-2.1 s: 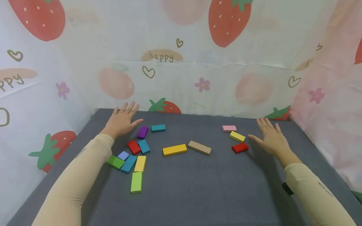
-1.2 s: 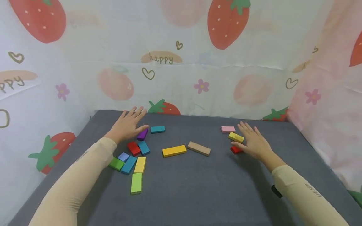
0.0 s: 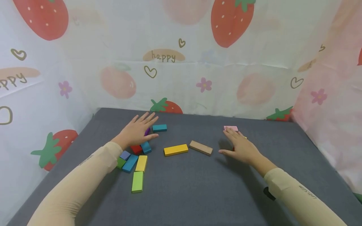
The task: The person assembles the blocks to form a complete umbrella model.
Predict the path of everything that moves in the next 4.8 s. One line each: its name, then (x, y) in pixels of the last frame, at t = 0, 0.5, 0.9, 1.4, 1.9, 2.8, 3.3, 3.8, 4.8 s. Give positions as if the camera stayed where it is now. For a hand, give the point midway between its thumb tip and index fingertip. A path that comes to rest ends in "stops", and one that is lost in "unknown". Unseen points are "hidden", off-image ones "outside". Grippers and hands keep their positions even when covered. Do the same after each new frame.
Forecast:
long yellow block: (176, 150) (176, 150) (176, 150) (176, 150) (176, 150) (176, 150) (176, 150) (177, 146) (181, 138)
long tan wooden block: (201, 148) (201, 148) (201, 148) (201, 148) (201, 148) (201, 148) (201, 148) (202, 147) (202, 140)
left hand: (157, 126) (162, 132) (167, 135) (170, 140) (171, 145) (170, 147) (169, 149) (168, 144) (172, 136)
right hand: (217, 139) (212, 142) (209, 143) (205, 145) (204, 146) (205, 147) (204, 148) (206, 146) (207, 138)

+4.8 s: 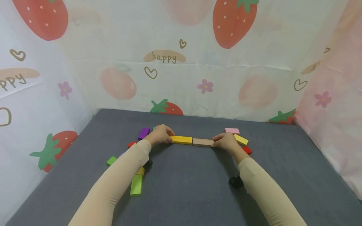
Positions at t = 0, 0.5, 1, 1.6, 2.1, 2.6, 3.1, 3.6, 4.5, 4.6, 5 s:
red block: (247, 150) (247, 150) (247, 150) (247, 150) (247, 150) (247, 150) (242, 152) (237, 155) (210, 164) (208, 164) (201, 162)
red block: (132, 145) (132, 145) (132, 145) (132, 145) (132, 145) (132, 145) (136, 150) (146, 152) (175, 170) (178, 171) (182, 175)
blue block: (144, 147) (144, 147) (144, 147) (144, 147) (144, 147) (144, 147) (144, 147) (153, 151) (184, 172) (186, 174) (191, 178)
left hand: (172, 137) (173, 138) (173, 138) (173, 138) (168, 134) (139, 137) (142, 143) (152, 146) (180, 164) (183, 166) (184, 162)
right hand: (207, 141) (207, 140) (207, 140) (207, 140) (212, 137) (235, 139) (238, 145) (234, 150) (206, 157) (205, 157) (201, 155)

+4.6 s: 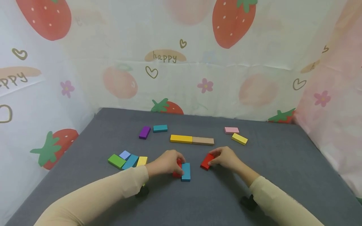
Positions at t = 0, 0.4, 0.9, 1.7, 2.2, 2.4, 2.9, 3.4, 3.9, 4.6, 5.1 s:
red block: (208, 161) (201, 160) (200, 159) (193, 151) (192, 149) stops
red block: (178, 169) (182, 173) (182, 173) (182, 173) (182, 173) (182, 173) (182, 173) (182, 173) (182, 173) (188, 168) (191, 164)
blue block: (186, 172) (191, 176) (191, 176) (191, 176) (191, 176) (191, 176) (191, 176) (191, 176) (191, 176) (192, 189) (192, 189)
left hand: (183, 165) (184, 160) (184, 154) (187, 149) (187, 147) (187, 147) (187, 147) (177, 158) (180, 165) (184, 162) (186, 160)
right hand: (205, 156) (201, 154) (199, 156) (193, 149) (192, 147) (192, 147) (192, 147) (197, 163) (190, 167) (189, 165) (191, 162)

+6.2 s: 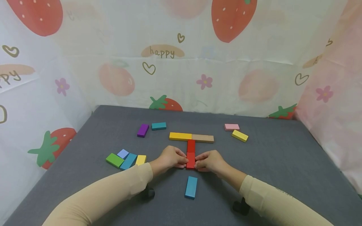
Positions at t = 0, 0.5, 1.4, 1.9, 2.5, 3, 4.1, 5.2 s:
blue block: (191, 187) (191, 187) (191, 187) (191, 187) (191, 187) (190, 184) (190, 178) (190, 178)
left hand: (185, 157) (185, 156) (186, 150) (186, 151) (182, 171) (185, 177) (185, 170) (185, 170)
right hand: (191, 158) (191, 158) (191, 153) (191, 153) (198, 173) (191, 179) (190, 173) (191, 172)

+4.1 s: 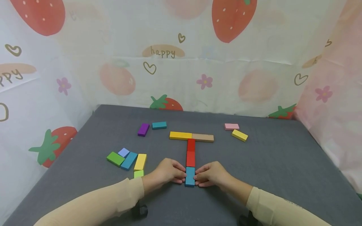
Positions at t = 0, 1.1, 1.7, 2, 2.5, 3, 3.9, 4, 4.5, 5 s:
blue block: (190, 176) (190, 176) (190, 176) (190, 176) (188, 176) (173, 177) (165, 173) stops
purple block: (144, 129) (144, 129) (144, 129) (144, 129) (144, 129) (151, 135) (162, 144) (169, 152) (181, 177) (188, 179)
right hand: (191, 172) (191, 171) (192, 165) (192, 164) (190, 172) (176, 175) (183, 170) (184, 170) (187, 176) (191, 174)

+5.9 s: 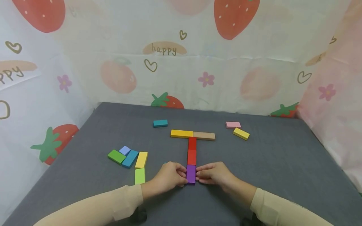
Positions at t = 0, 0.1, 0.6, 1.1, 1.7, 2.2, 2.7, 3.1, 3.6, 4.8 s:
teal block: (161, 123) (161, 123) (161, 123) (161, 123) (161, 123) (161, 123) (161, 123) (160, 124) (161, 124) (168, 127)
left hand: (186, 174) (186, 174) (186, 174) (186, 172) (185, 169) (159, 125) (155, 116) (157, 119) (157, 121) (163, 126)
right hand: (193, 168) (193, 168) (194, 167) (194, 168) (194, 167) (214, 142) (233, 126) (239, 126) (240, 130) (239, 133)

